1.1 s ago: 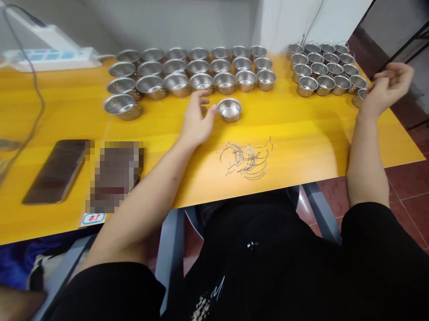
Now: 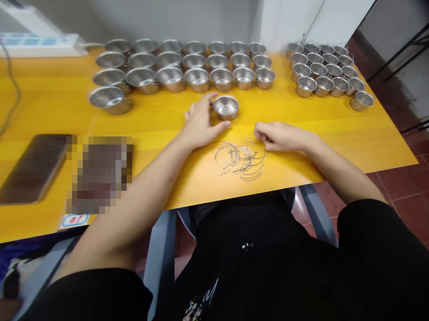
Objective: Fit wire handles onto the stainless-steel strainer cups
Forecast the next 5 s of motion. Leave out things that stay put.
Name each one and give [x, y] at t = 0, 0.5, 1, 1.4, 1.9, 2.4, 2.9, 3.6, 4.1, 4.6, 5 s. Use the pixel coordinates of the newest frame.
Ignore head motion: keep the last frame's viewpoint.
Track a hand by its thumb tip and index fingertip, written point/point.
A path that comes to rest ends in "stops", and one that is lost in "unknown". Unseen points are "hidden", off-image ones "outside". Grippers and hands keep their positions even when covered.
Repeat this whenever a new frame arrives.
curved wire handle: [257, 141] [260, 140] [266, 151] [264, 153] [265, 152] [262, 146] [260, 146] [259, 123] [250, 130] stops
left hand: [231, 127]/[218, 96] [229, 127]/[222, 95] [231, 129]/[221, 95] [231, 129]/[221, 94] [230, 130]/[222, 95] [227, 130]/[221, 95] [231, 130]/[222, 95] [231, 128]/[220, 89] [258, 138]/[255, 124] [249, 136]/[242, 140] [246, 136]/[240, 141]
right hand: [270, 146]/[262, 139] [269, 144]/[266, 128] [265, 148]/[269, 136] [263, 149]/[262, 146] [266, 146]/[265, 145] [265, 142]/[264, 137] [267, 143]/[265, 137] [266, 136]/[275, 130] [261, 144]/[273, 134] [263, 139]/[274, 127] [262, 139]/[273, 129]

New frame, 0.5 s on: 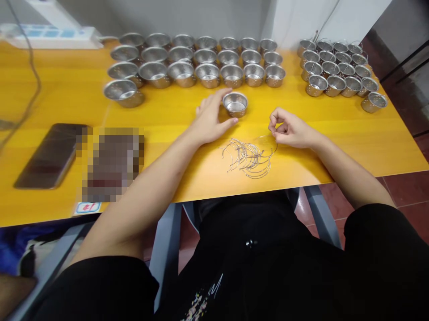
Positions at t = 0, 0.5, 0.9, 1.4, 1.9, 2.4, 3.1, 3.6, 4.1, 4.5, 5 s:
curved wire handle: [267, 138] [273, 150] [271, 152] [272, 150] [269, 144] [267, 144] [267, 121] [259, 128] [261, 128] stops
left hand: [237, 124]/[232, 91] [238, 126]/[231, 91] [238, 126]/[231, 91] [238, 127]/[231, 92] [235, 127]/[231, 92] [239, 127]/[231, 92] [239, 125]/[230, 86] [266, 135]/[264, 121] [258, 133]/[250, 138] [254, 133]/[248, 138] [251, 131]/[250, 135]
right hand: [277, 143]/[275, 126] [273, 146]/[277, 134] [270, 147]/[270, 144] [274, 144]/[272, 143] [272, 140]/[271, 136] [274, 141]/[273, 136] [274, 134]/[283, 128] [270, 142]/[281, 132] [272, 137]/[283, 126] [271, 137]/[282, 128] [276, 141]/[284, 129]

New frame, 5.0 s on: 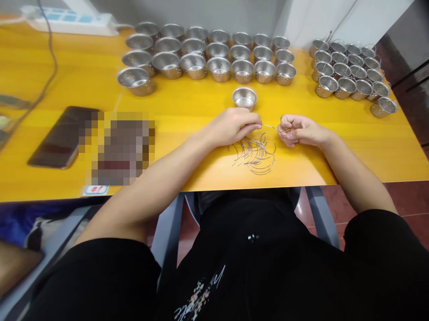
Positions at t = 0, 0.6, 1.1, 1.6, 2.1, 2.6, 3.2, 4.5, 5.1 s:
curved wire handle: [269, 127] [270, 129] [269, 132] [261, 119] [255, 91] [259, 99] [255, 99] [252, 101] [250, 98]
left hand: [258, 127]/[256, 132] [260, 130]/[258, 135] [261, 132]/[257, 137] [258, 121]/[255, 126] [252, 114]/[235, 83] [247, 117]/[243, 90] [244, 116]/[246, 89] [245, 120]/[247, 92] [254, 117]/[246, 91]
right hand: [283, 139]/[291, 128] [280, 143]/[286, 131] [276, 141]/[278, 134] [259, 129]/[267, 128] [239, 67]/[257, 87] [256, 78]/[267, 94] [247, 80]/[260, 98] [241, 100]/[262, 104] [244, 95]/[253, 97]

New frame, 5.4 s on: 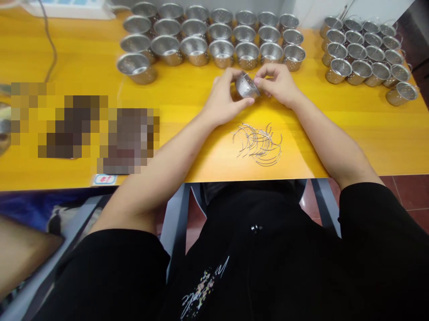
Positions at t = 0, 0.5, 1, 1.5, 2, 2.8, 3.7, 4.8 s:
curved wire handle: [254, 83] [250, 86] [251, 84] [247, 83] [248, 81] [245, 82] [246, 81] [243, 79]
left hand: [254, 104]/[248, 79] [251, 111]/[244, 89] [249, 110]/[245, 75] [248, 105]/[249, 81] [249, 95]/[246, 83] [248, 91]/[238, 88] [253, 92]/[241, 88] [251, 96]/[238, 88]
right hand: [245, 78]/[258, 81] [243, 82]/[257, 83] [244, 83]/[256, 82] [239, 87]/[257, 87] [241, 79]/[255, 86] [242, 82]/[248, 84] [247, 78]/[246, 85] [242, 81]/[248, 77]

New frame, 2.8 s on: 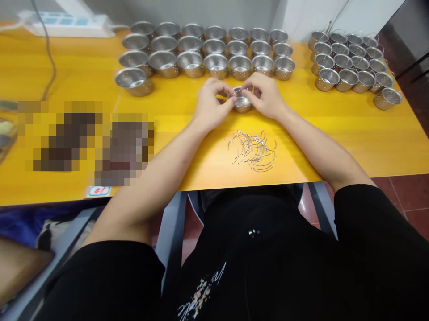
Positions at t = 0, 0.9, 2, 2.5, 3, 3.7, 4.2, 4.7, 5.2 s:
stainless-steel strainer cup: [242, 99] [243, 98] [236, 93] [236, 93] [233, 91] [234, 92] stops
left hand: [242, 100]/[233, 98] [247, 101]/[236, 97] [245, 104]/[233, 98] [245, 105]/[236, 89] [249, 101]/[233, 88] [244, 100]/[233, 87] [244, 102]/[236, 88] stops

